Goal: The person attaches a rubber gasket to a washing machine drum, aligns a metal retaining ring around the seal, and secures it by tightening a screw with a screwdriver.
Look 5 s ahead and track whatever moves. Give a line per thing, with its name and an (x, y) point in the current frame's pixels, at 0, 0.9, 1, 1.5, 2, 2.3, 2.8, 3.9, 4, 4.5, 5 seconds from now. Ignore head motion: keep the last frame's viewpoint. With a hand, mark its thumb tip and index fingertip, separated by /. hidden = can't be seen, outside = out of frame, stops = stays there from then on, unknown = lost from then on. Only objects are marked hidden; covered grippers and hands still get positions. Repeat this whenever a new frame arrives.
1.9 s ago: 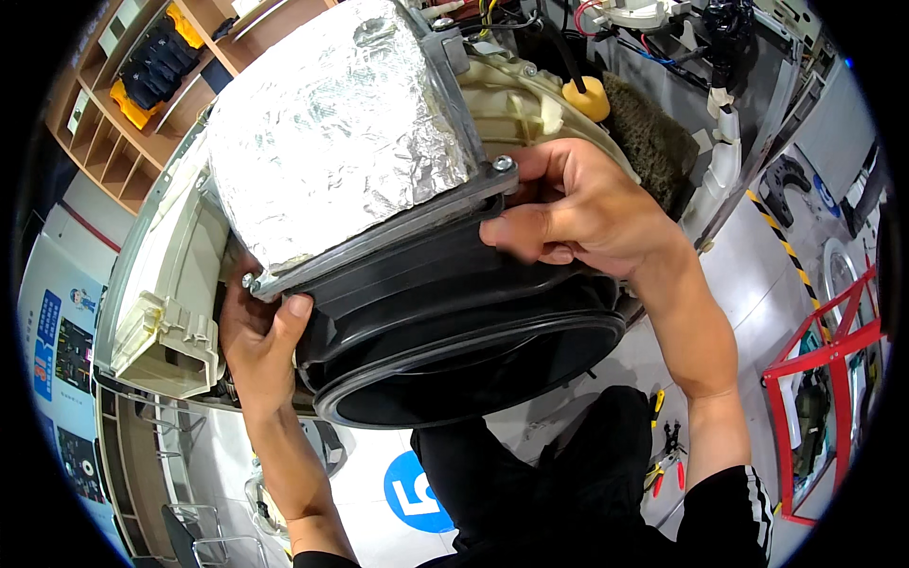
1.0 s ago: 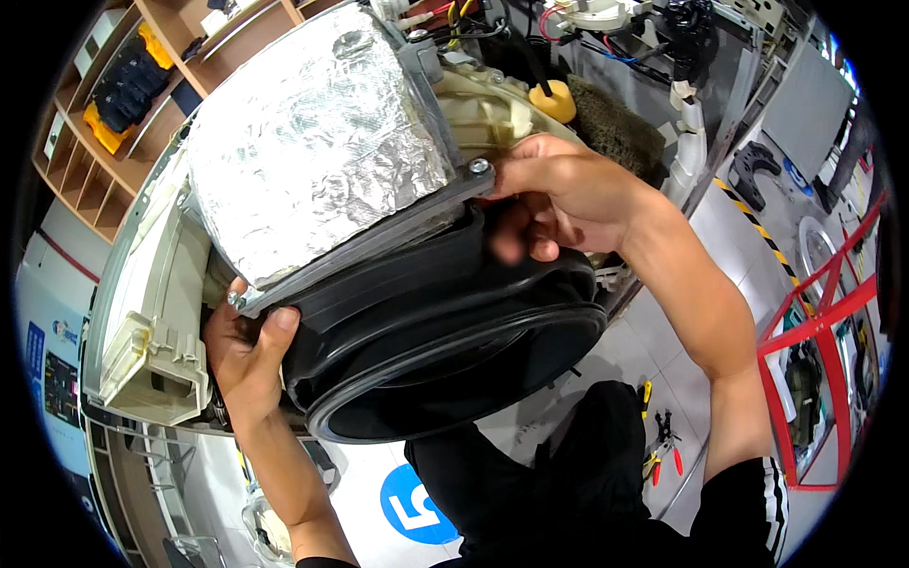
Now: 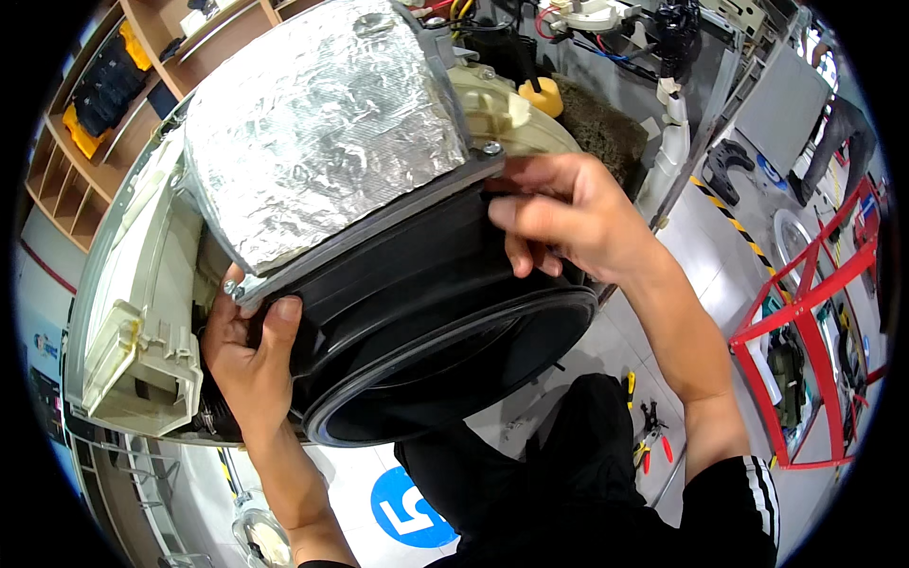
black rubber door gasket: (440, 324) (428, 322) (431, 318) (425, 309) stops
U-shaped metal retaining clamp: hidden hidden hidden hidden (80, 330) (80, 330) (224, 527) (290, 395) (289, 388) (292, 369) (325, 314)
left hand: (287, 301)/(246, 257) (319, 297)/(287, 274) (320, 298)/(292, 276) (322, 282)/(297, 260) (283, 422)/(237, 390) (106, 364)/(77, 342) outside (278, 438)/(264, 435) (274, 428)/(260, 421) (262, 412)/(240, 390) (281, 364)/(251, 321)
right hand: (497, 219)/(477, 192) (473, 238)/(491, 201) (466, 243)/(486, 208) (458, 223)/(469, 195) (509, 191)/(509, 168) (550, 201)/(533, 182) (607, 216)/(574, 184) (394, 318)/(347, 285) (380, 307)/(347, 286) (388, 285)/(373, 268) (434, 229)/(416, 213)

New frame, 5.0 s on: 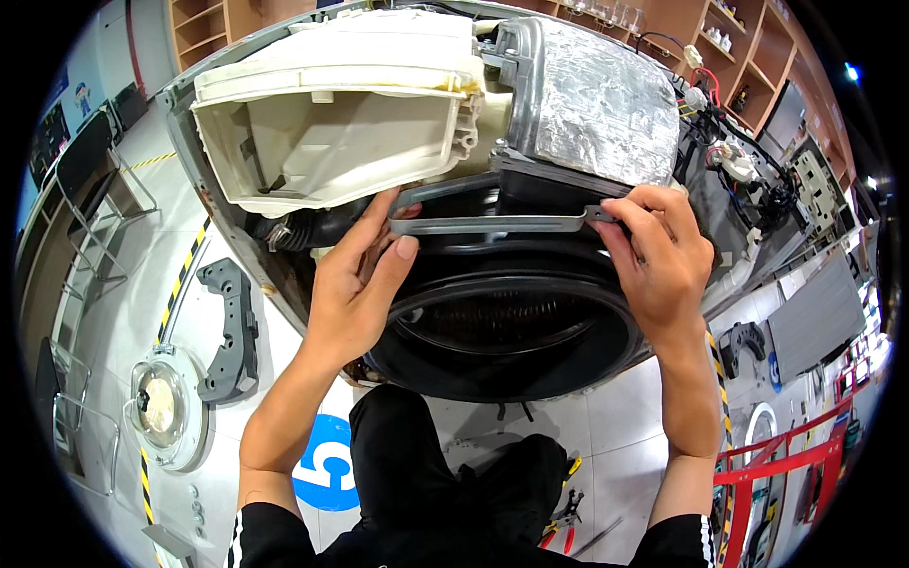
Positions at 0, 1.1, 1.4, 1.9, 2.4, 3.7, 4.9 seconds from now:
U-shaped metal retaining clamp: (490, 223) (570, 209) (563, 207) (578, 210) (584, 211) (582, 211) hidden
left hand: (402, 237)/(392, 188) (488, 185)/(453, 124) (469, 173)/(422, 113) (464, 174)/(412, 110) (489, 183)/(430, 110) (515, 190)/(449, 112) unknown
right hand: (599, 223)/(611, 204) (641, 239)/(653, 207) (629, 236)/(635, 193) (655, 226)/(639, 189) (647, 223)/(643, 201) (631, 221)/(624, 200) unknown

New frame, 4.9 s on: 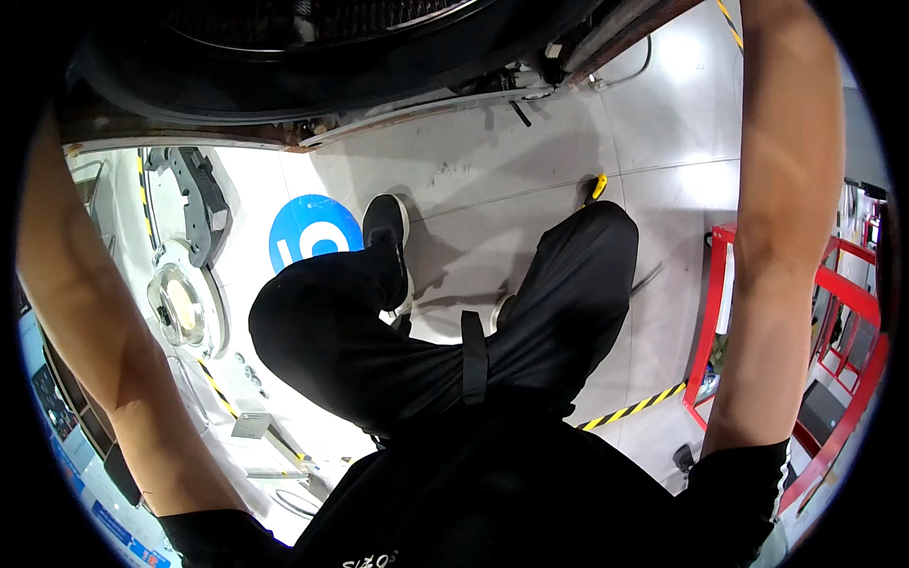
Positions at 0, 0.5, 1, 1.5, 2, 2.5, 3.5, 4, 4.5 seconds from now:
small silver screw: hidden hidden hidden (471, 175) (474, 196) (463, 196) stops

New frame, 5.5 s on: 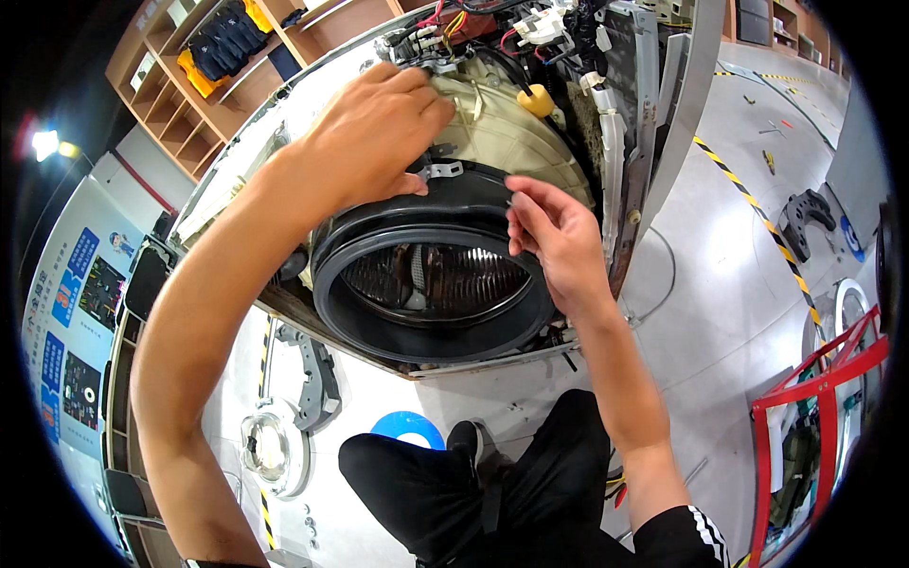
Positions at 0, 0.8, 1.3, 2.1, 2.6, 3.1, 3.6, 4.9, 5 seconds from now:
U-shaped metal retaining clamp: (433, 170) (374, 200) (372, 197) (399, 187) (405, 188) (410, 189) (407, 193) (426, 169) (372, 197)
small silver screw: (508, 200) (471, 162) (468, 163) hidden hidden hidden hidden hidden hidden
left hand: (411, 183)/(448, 106) (407, 196)/(416, 149) (413, 192)/(420, 150) (426, 187)/(423, 150) (434, 176)/(445, 138) (348, 220)/(320, 210) (352, 203)/(330, 207) (402, 174)/(421, 123) (405, 169)/(421, 124)
right hand: (516, 197)/(504, 190) (475, 178)/(456, 160) (471, 176)/(454, 159) (474, 153)/(473, 159) (455, 164)/(460, 150) (463, 159)/(466, 146) (459, 151)/(462, 142) (443, 159)/(446, 150) (441, 160)/(444, 152)

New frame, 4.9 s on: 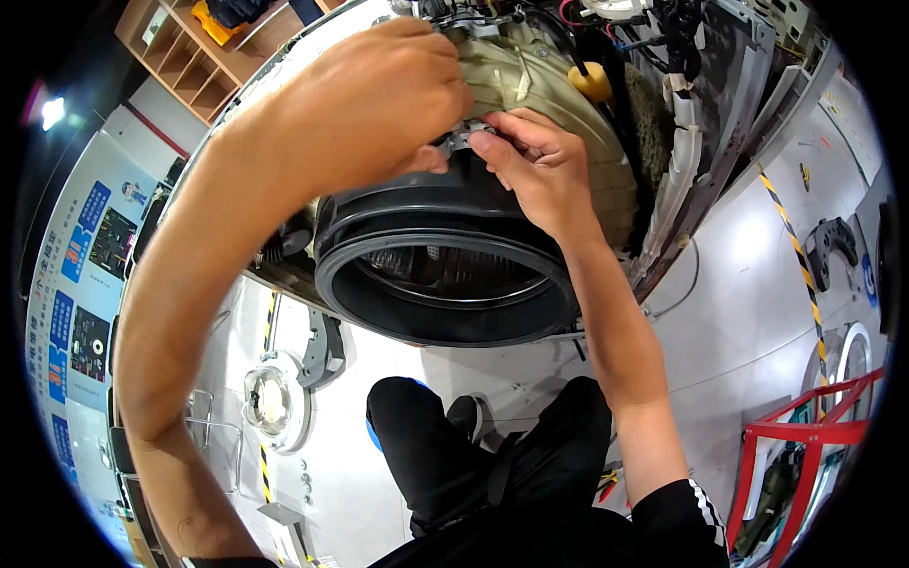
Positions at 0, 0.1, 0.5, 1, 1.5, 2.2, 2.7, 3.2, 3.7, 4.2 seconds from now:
U-shaped metal retaining clamp: (452, 139) (389, 167) (383, 171) (379, 171) (463, 142) (486, 157) (484, 145) (478, 148) (482, 145) (407, 173)
small silver screw: hidden hidden (463, 123) (474, 123) (515, 137) (469, 180) (470, 164) (464, 163) (470, 158) (532, 195)
left hand: (422, 157)/(449, 97) (425, 150)/(449, 97) (428, 158)/(445, 109) (442, 172)/(447, 127) (432, 186)/(440, 134) (417, 187)/(428, 145) (433, 182)/(433, 135) (422, 191)/(429, 136) (428, 183)/(430, 136) (441, 183)/(442, 135)
right hand: (473, 141)/(477, 128) (470, 142)/(475, 129) (467, 137)/(470, 128) (472, 133)/(471, 126) (518, 160)/(513, 130) (481, 198)/(475, 177) (482, 177)/(482, 163) (477, 174)/(479, 164) (482, 173)/(487, 163) (531, 217)/(541, 202)

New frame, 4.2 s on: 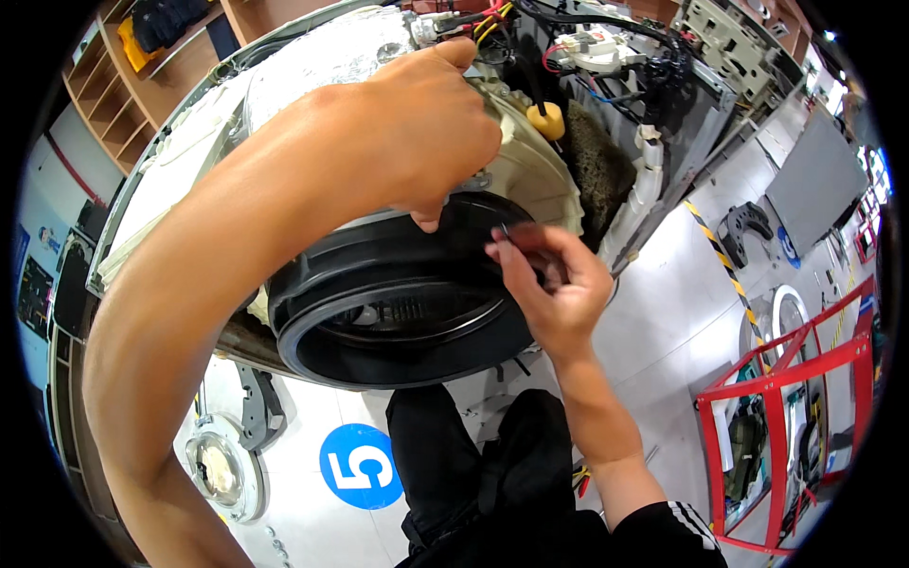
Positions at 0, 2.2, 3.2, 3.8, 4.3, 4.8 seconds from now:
U-shaped metal retaining clamp: (381, 217) (360, 201) (379, 184) (386, 199) (377, 202) (373, 197)
small silver screw: (504, 231) hidden (547, 260) (463, 196) (459, 195) (454, 201)
yellow and black screwdriver: (598, 408) (598, 408) (527, 395) (470, 340) (476, 335) (473, 386)
left hand: (419, 226)/(418, 175) (410, 229)/(445, 120) (429, 201)/(448, 140) (452, 210)/(449, 143) (438, 215)/(442, 148) (441, 201)/(450, 140)
right hand: (505, 252)/(513, 238) (568, 458)/(568, 455) (565, 264)/(563, 236) (479, 202)/(486, 190) (467, 206)/(475, 189) (491, 278)/(490, 254)

